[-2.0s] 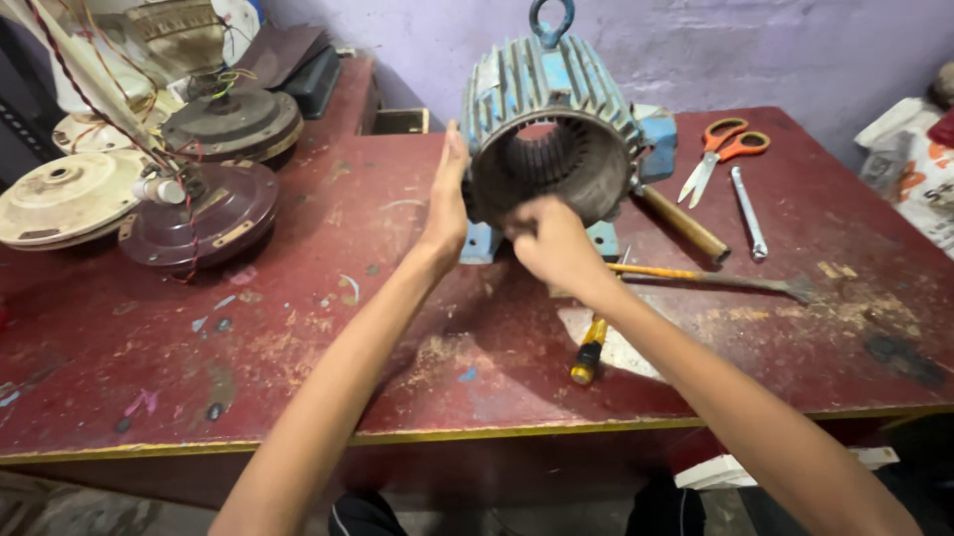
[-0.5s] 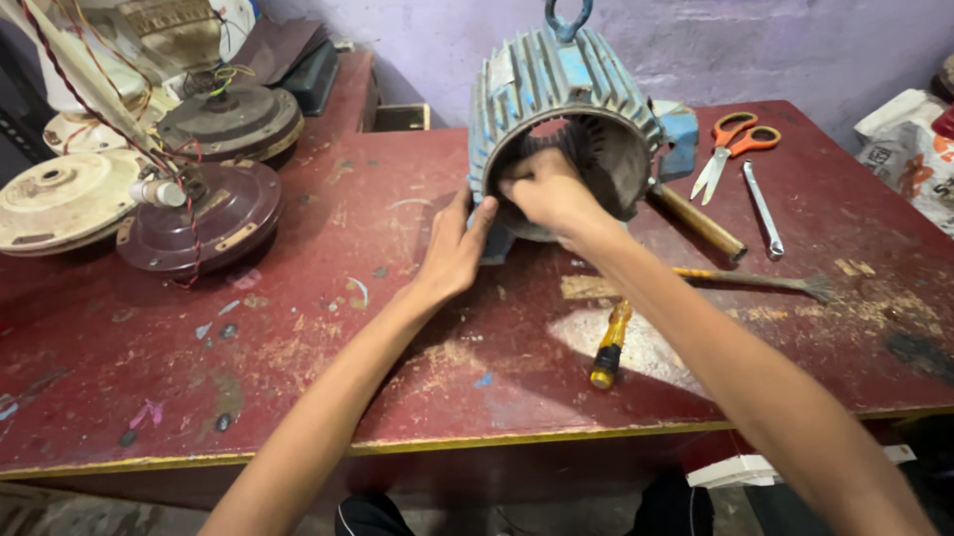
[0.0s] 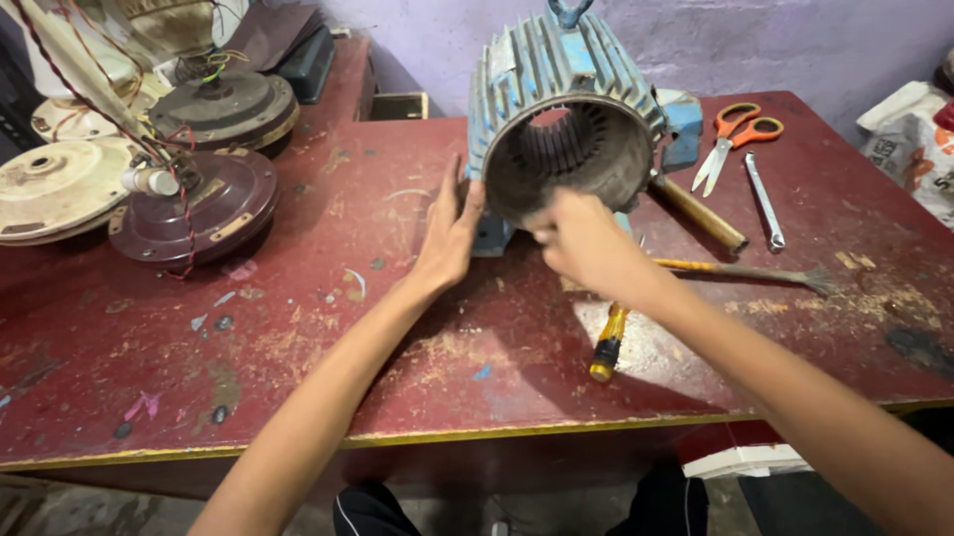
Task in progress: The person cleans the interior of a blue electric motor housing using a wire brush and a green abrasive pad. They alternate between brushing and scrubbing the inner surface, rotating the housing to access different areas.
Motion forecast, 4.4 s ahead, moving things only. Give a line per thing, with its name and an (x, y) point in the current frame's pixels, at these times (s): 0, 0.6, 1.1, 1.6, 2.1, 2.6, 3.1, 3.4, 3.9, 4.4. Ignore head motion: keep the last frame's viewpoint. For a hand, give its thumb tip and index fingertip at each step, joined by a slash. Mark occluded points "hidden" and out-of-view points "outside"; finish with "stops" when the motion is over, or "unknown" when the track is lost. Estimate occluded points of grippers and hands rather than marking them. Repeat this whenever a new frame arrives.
left hand: (477, 185)/(456, 157) (484, 186)/(475, 172) (484, 190)/(473, 168) (483, 189)/(470, 164) (483, 194)/(469, 168) (485, 193)/(470, 168) (481, 188)/(459, 151) (472, 235)/(498, 185) (468, 254)/(505, 204) (509, 135)/(493, 54)
right hand: (533, 227)/(531, 219) (527, 216)/(526, 205) (560, 248)/(571, 228) (541, 216)/(546, 201) (581, 217)/(582, 210) (554, 219)/(565, 215) (538, 240)/(539, 233) (554, 266)/(556, 235) (538, 249)/(533, 238) (520, 237)/(507, 221)

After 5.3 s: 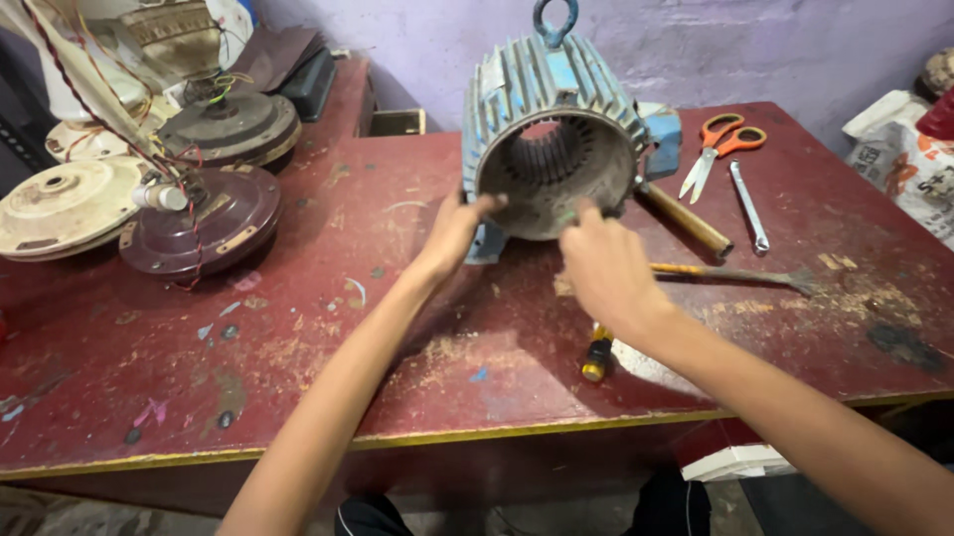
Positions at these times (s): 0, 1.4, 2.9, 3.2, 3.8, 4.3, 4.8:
blue finned motor housing: (552, 138) (560, 144) stops
left hand: (501, 197)/(496, 176) (505, 222)/(475, 251) (503, 214)/(488, 185) (496, 215)/(488, 187) (429, 182)/(426, 199) (487, 189)/(468, 153) (496, 214)/(467, 161)
right hand: (570, 264)/(573, 252) (580, 244)/(587, 229) (535, 242)/(523, 229) (516, 221)/(508, 210) (501, 196)/(492, 196) (505, 189)/(492, 190) (522, 165)/(514, 174)

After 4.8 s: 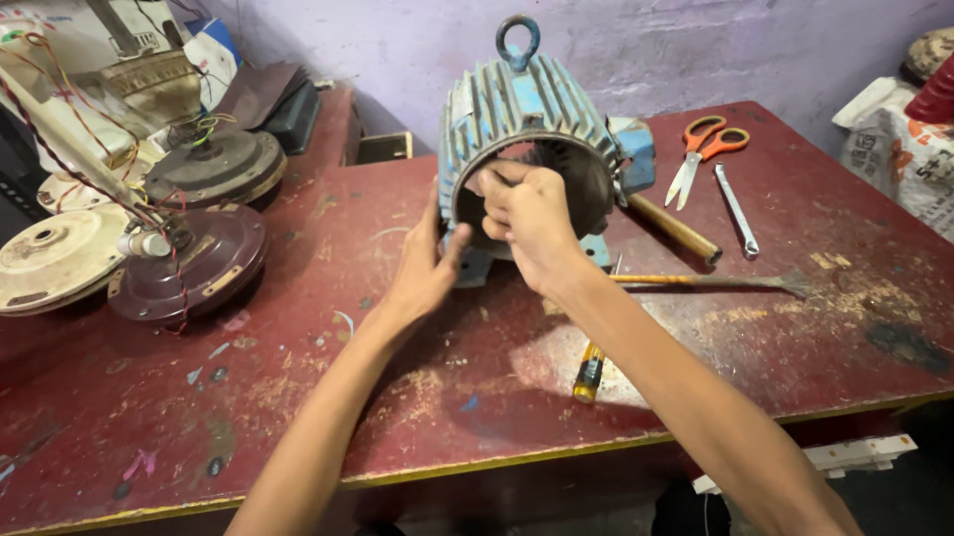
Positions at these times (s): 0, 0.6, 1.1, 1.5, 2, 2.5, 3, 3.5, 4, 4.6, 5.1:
long orange-handled brush: (699, 280) (699, 280) (699, 280) (699, 280) (661, 283) (647, 263) (560, 258) (601, 244) (601, 261) (592, 252) (590, 253)
small green abrasive pad: hidden (567, 203) (571, 194) (576, 215) (581, 242) (587, 270) stops
left hand: (466, 231)/(434, 180) (472, 239)/(406, 169) (469, 232)/(420, 166) (482, 239)/(459, 182) (470, 230)/(414, 162) (469, 236)/(447, 167) (445, 187)/(429, 132) (447, 183)/(442, 134) (462, 209)/(431, 145) (446, 199)/(437, 149) (464, 217)/(425, 152)
right hand: (485, 182)/(477, 192) (546, 253)/(548, 245) (592, 232)/(598, 224) (537, 287)/(540, 269) (641, 259)/(625, 247) (650, 270)/(632, 254) (513, 223)/(513, 209) (542, 224)/(536, 217) (555, 231)/(547, 215) (563, 219)/(553, 214) (578, 222)/(570, 212)

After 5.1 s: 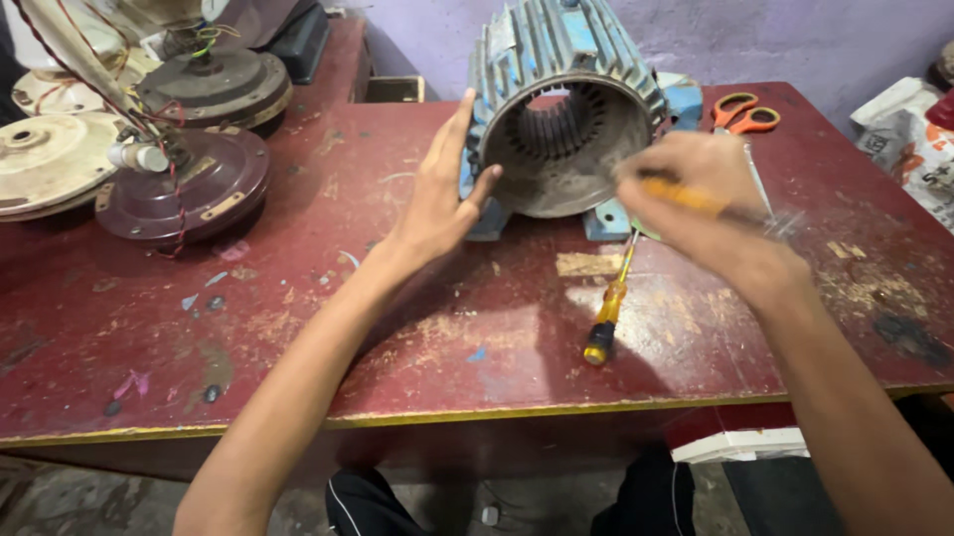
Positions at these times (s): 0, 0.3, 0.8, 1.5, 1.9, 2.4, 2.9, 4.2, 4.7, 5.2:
long orange-handled brush: (686, 197) (680, 191) (689, 111) (679, 247) (696, 259) stops
small green abrasive pad: (645, 228) (645, 228) (645, 228) (645, 228) (638, 222) (522, 177) hidden hidden hidden hidden
left hand: (495, 169)/(464, 91) (498, 173)/(466, 92) (498, 170)/(466, 90) (494, 169)/(460, 92) (493, 169)/(460, 93) (496, 173)/(464, 99) (498, 171)/(466, 96) (483, 150)/(473, 102) (491, 170)/(475, 104) (474, 184)/(463, 122)
right hand: (621, 183)/(612, 172) (619, 188)/(600, 173) (605, 174)/(598, 169) (648, 200)/(682, 185) (640, 231)/(644, 211) (550, 180)/(536, 164) (532, 222)/(523, 203) (518, 203)/(501, 187) (523, 207)/(515, 194) (515, 187)/(515, 176)

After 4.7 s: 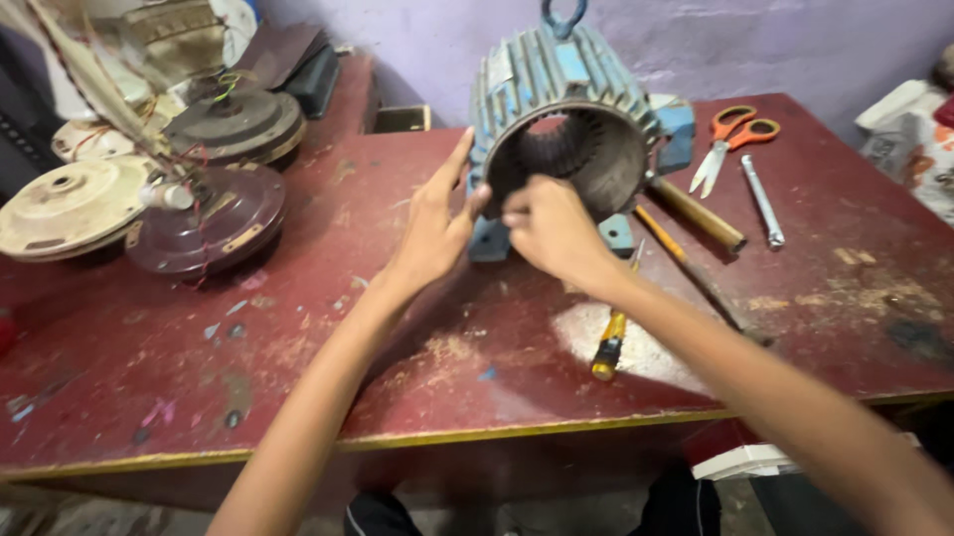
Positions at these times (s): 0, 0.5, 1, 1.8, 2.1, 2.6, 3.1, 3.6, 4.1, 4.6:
left hand: (485, 192)/(467, 130) (469, 206)/(456, 148) (449, 191)/(425, 140) (469, 193)/(453, 154) (505, 252)/(451, 149) (501, 264)/(456, 154) stops
right hand: (518, 225)/(510, 214) (510, 206)/(509, 195) (494, 207)/(488, 197) (495, 164)/(490, 169) (502, 170)/(495, 175) (510, 149)/(503, 151) (531, 135)/(540, 122) (579, 127)/(578, 120) (588, 135)/(598, 143) (624, 130)/(622, 125)

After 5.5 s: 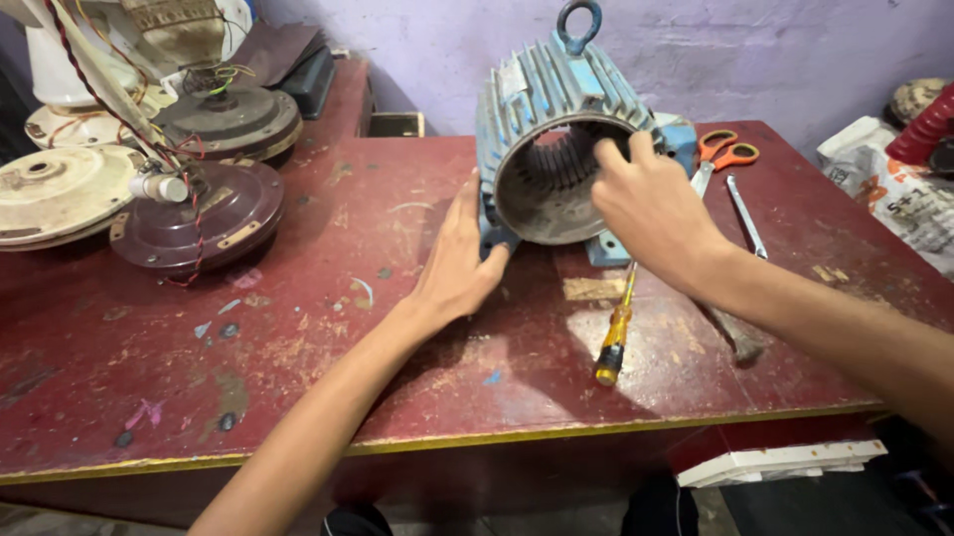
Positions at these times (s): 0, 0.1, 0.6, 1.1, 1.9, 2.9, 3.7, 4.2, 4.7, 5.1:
yellow and black screwdriver: (617, 332) (617, 332) (617, 332) (617, 332) (568, 291) stops
left hand: (502, 240)/(470, 168) (500, 243)/(469, 166) (497, 242)/(466, 167) (493, 245)/(469, 169) (483, 214)/(474, 170) (488, 215)/(470, 163) (494, 222)/(473, 163) (488, 227)/(471, 167) stops
right hand: (622, 213)/(623, 204) (616, 225)/(619, 214) (557, 228)/(550, 212) (556, 238)/(534, 225) (588, 212)/(566, 192) (551, 222)/(554, 203) (505, 154)/(508, 157) (608, 219)/(615, 210) (583, 233)/(591, 224) (559, 242)/(549, 232)

